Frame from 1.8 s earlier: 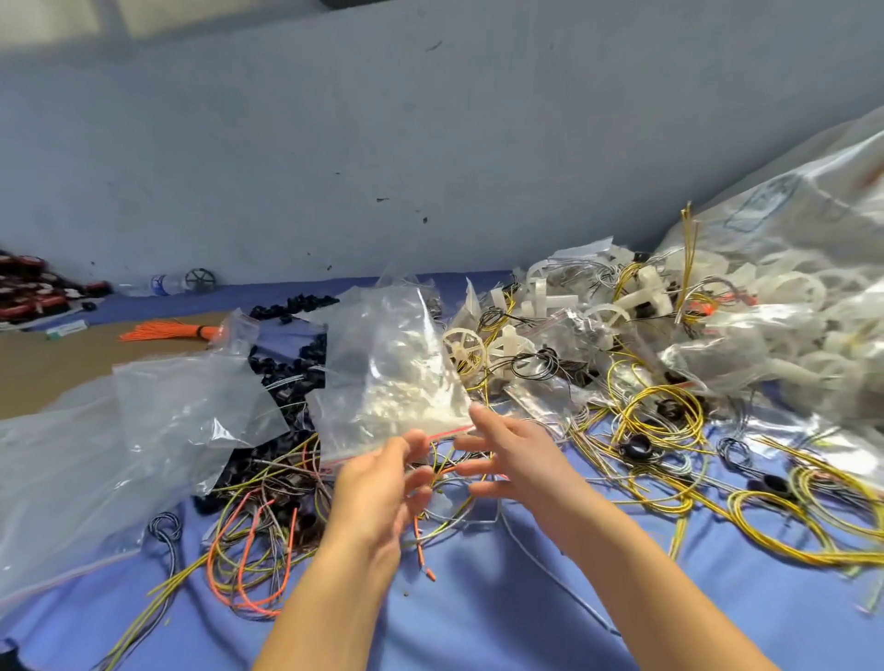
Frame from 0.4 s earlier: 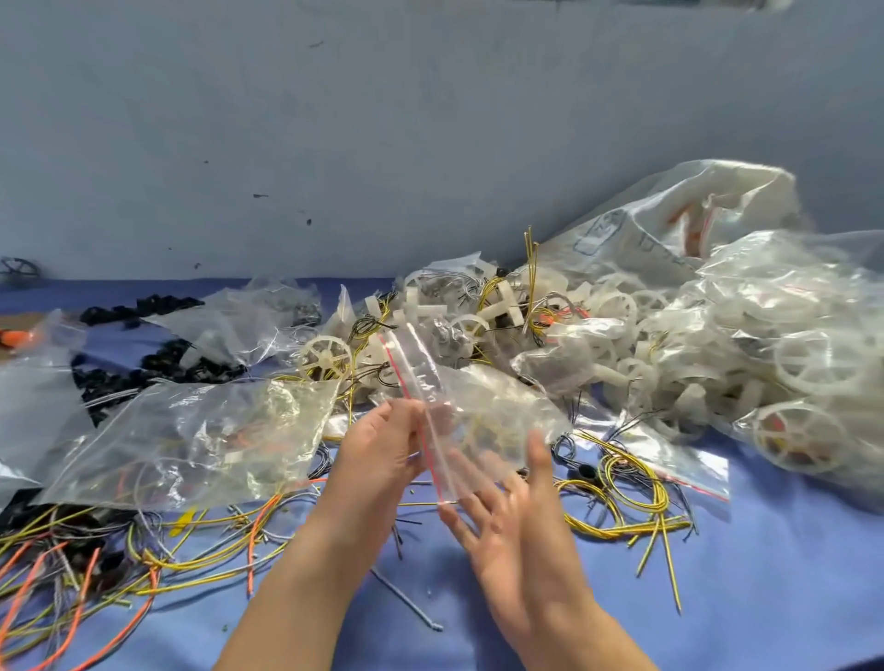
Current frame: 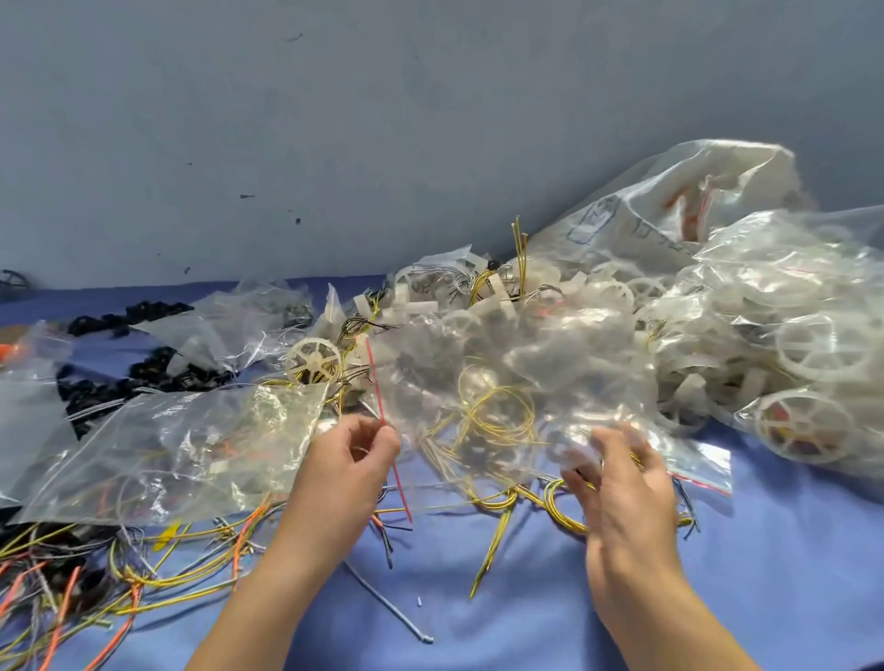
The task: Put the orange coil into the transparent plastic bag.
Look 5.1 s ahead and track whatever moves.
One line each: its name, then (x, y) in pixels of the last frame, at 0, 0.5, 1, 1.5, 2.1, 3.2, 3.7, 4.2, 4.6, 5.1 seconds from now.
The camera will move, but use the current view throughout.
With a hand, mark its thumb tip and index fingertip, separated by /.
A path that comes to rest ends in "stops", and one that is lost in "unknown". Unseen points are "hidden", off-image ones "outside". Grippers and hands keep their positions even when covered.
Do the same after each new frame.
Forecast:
clear zip bag with red seal: (504, 408) (522, 442) (531, 431) (553, 433) (549, 452) (504, 439) (530, 508) (553, 496) (541, 501) (537, 500)
white plastic spoked wheel: (369, 353) (369, 353) (369, 353) (369, 353) (355, 305) (481, 431) (531, 459) (584, 488) stops
white plastic spoked wheel: (314, 361) (314, 361) (314, 361) (314, 361) (314, 361) (314, 361) (314, 361) (314, 361) (318, 360) (322, 402)
left hand: (391, 425)/(396, 439) (432, 444)/(444, 452) (443, 481)/(464, 455) (385, 383)/(400, 383) (333, 295)/(326, 298) (432, 477)/(464, 466) unknown
right hand: (596, 425)/(607, 420) (442, 448)/(446, 432) (479, 434)/(472, 415) (479, 429)/(483, 429) (457, 434)/(452, 425) (368, 472)/(376, 466) (364, 496)/(377, 486) (456, 430)/(457, 439) (445, 437)/(453, 455) (437, 438)/(450, 449)

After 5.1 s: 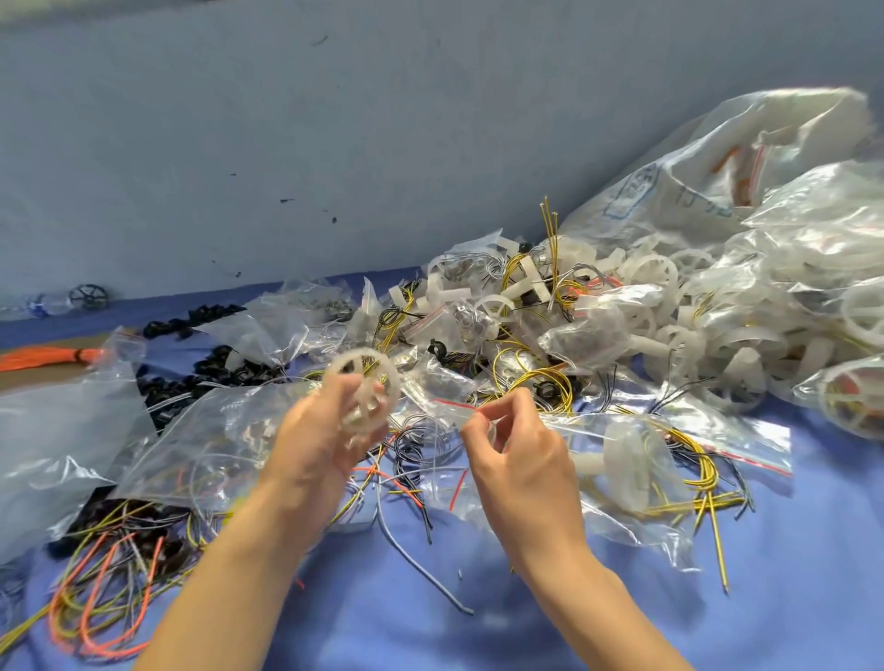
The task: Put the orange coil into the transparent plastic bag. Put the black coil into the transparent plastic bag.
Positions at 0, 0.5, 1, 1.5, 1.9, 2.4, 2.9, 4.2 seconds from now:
clear zip bag with red seal: (573, 477) (573, 490) (596, 482) (562, 477) (555, 479) (551, 477) (549, 455) (511, 511)
white plastic spoked wheel: (624, 463) (611, 473) (614, 482) (610, 482) (618, 486) (609, 485) hidden hidden
white plastic spoked wheel: (360, 387) (416, 405) (481, 425) (559, 450) (572, 454) (586, 458) hidden hidden
black wire coil: (407, 459) (407, 459) (407, 459) (407, 459) (407, 459) (407, 459) (407, 449) (414, 401)
left hand: (370, 379)/(385, 379) (470, 457)/(491, 470) (501, 468)/(529, 477) (440, 428)/(486, 428) unknown
right hand: (471, 418)/(483, 429) (441, 429)/(461, 429) (446, 426)/(462, 424) (404, 464)/(419, 461) (422, 442)/(428, 432) (466, 407)/(473, 429) (531, 372)/(518, 393) (474, 406)/(462, 424)

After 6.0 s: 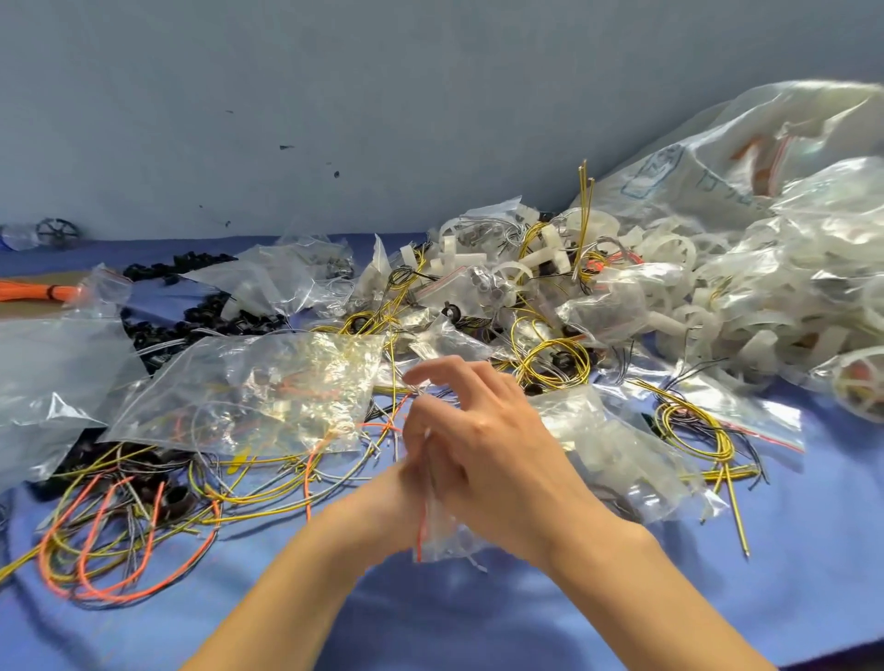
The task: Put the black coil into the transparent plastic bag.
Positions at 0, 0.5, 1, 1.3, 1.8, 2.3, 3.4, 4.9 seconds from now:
clear zip bag with red seal: (559, 470) (545, 483) (533, 477) stops
white plastic spoked wheel: (628, 457) (614, 448) (602, 441) (602, 441) (602, 441) (602, 441) (602, 441) hidden
black wire coil: hidden (572, 511) (603, 504) stops
yellow wire coil: (552, 364) (552, 364) (552, 364) (545, 360) (545, 345) (524, 303) (472, 283) (474, 306)
right hand: (436, 446)/(414, 452) (491, 380)/(465, 383) (566, 364)/(554, 371) (543, 365)/(569, 385) (537, 349)/(529, 365) (533, 322)/(513, 327) (532, 303)/(517, 294) (468, 346)/(454, 339)

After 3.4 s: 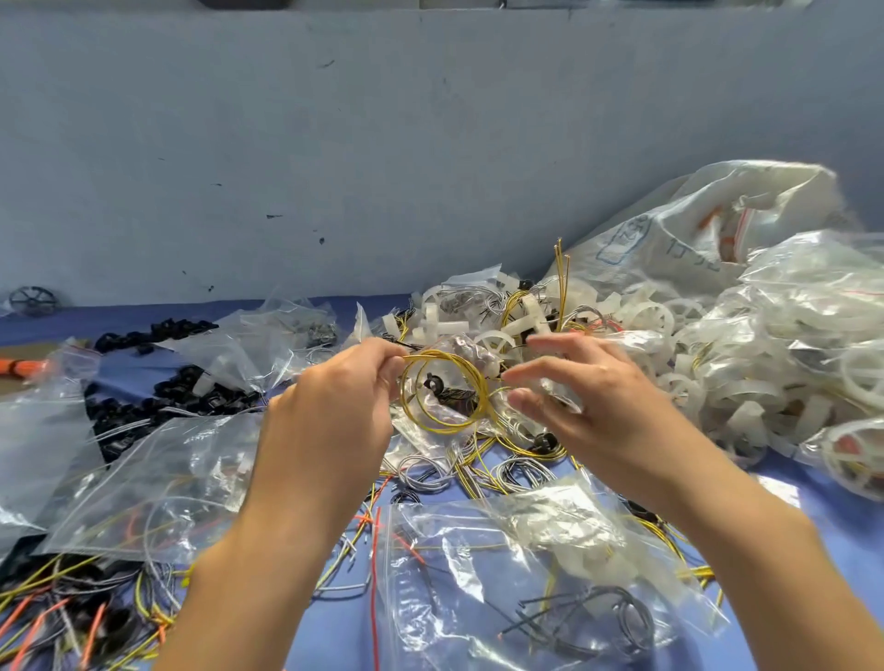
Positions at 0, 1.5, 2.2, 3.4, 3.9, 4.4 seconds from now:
clear zip bag with red seal: (525, 581) (525, 581) (540, 598) (545, 599) (553, 594) (513, 600)
white plastic spoked wheel: (594, 551) hidden (630, 570) (615, 564) hidden hidden
white plastic spoked wheel: (559, 526) hidden (584, 532) (574, 520) hidden hidden
yellow wire coil: (445, 390) (449, 408) (351, 565) hidden hidden (564, 629)
left hand: (398, 356)/(406, 360) (388, 417)/(407, 429) (282, 589)/(304, 589) (424, 596)/(445, 606) unknown
right hand: (511, 394)/(497, 381) (447, 437)/(433, 430) (392, 528)/(372, 531) (402, 503)/(374, 514) (380, 543)/(355, 551) (455, 454)/(425, 450)

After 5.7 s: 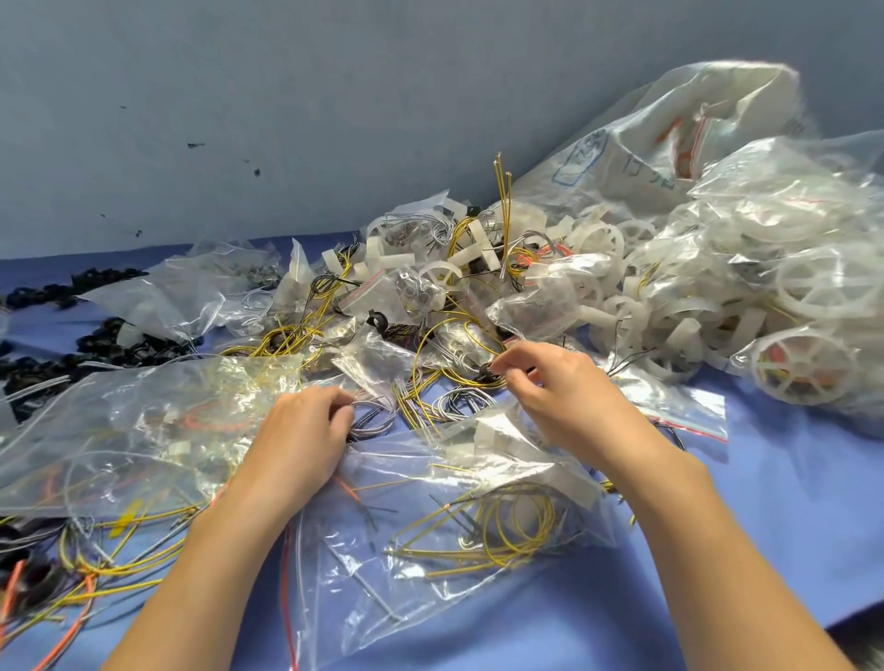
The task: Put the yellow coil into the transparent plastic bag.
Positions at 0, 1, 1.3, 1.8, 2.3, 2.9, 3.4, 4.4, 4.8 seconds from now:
grey wire coil: (367, 419) (347, 369) (351, 377) (364, 371) (373, 367) (377, 360) (363, 361) (331, 361) (365, 334)
left hand: (347, 404)/(353, 399) (323, 332)/(349, 360) (330, 344)/(351, 359) (354, 362)/(371, 373) (343, 370)/(378, 333) (331, 360)/(360, 318) (301, 351)/(327, 325) (258, 349)/(294, 358) (346, 358)/(385, 360)
right hand: (508, 369)/(488, 371) (386, 375)/(365, 366) (388, 381)/(357, 358) (396, 371)/(371, 352) (412, 359)/(379, 349) (446, 346)/(417, 352) (429, 363)/(405, 372) (360, 389)/(346, 432) (342, 383)/(328, 386)

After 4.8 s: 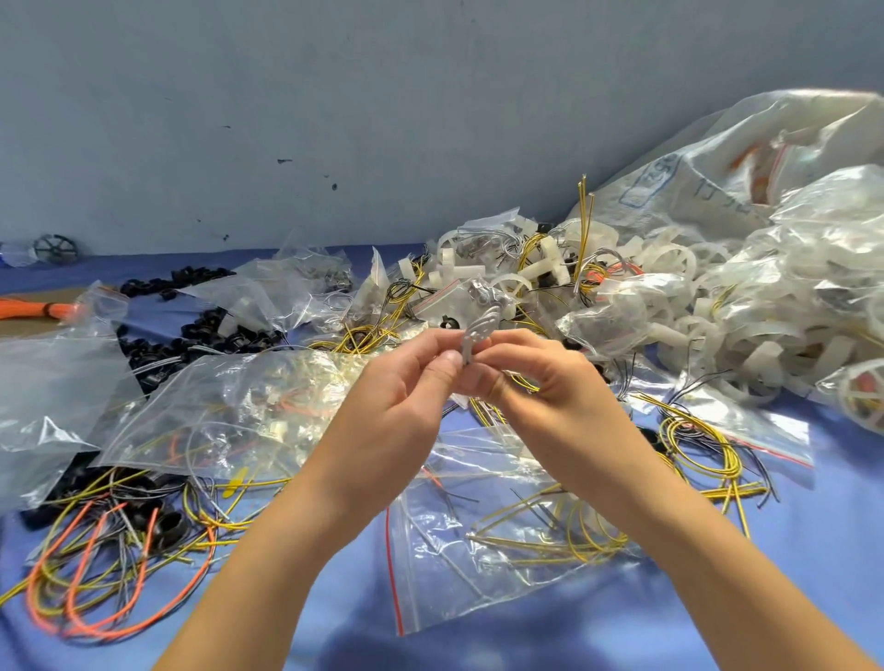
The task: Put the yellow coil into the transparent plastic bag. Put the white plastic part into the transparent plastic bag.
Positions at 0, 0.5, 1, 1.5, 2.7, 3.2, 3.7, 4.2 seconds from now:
clear zip bag with red seal: (511, 526) (511, 526) (542, 521) (546, 517) (552, 519) (548, 529) (518, 530) (514, 530)
white plastic spoked wheel: hidden hidden hidden (619, 475) (624, 474) (623, 483) (616, 481) (603, 489)
yellow wire coil: (580, 526) (580, 526) (599, 519) (617, 513) hidden hidden (582, 536) (578, 533)
grey wire coil: (477, 329) (361, 366) (406, 483) (363, 493) (438, 520) (523, 536) (621, 554) (607, 552)
left hand: (460, 349)/(492, 354) (358, 375)/(387, 393) (405, 496)/(398, 528) (356, 496)/(366, 518) (417, 480)/(425, 492) unknown
right hand: (459, 370)/(443, 373) (452, 384)/(434, 379) (426, 453)/(373, 427) (420, 486)/(366, 467) (429, 463)/(392, 476) (413, 478)/(385, 502) (567, 363)/(536, 346) (551, 388)/(555, 367)

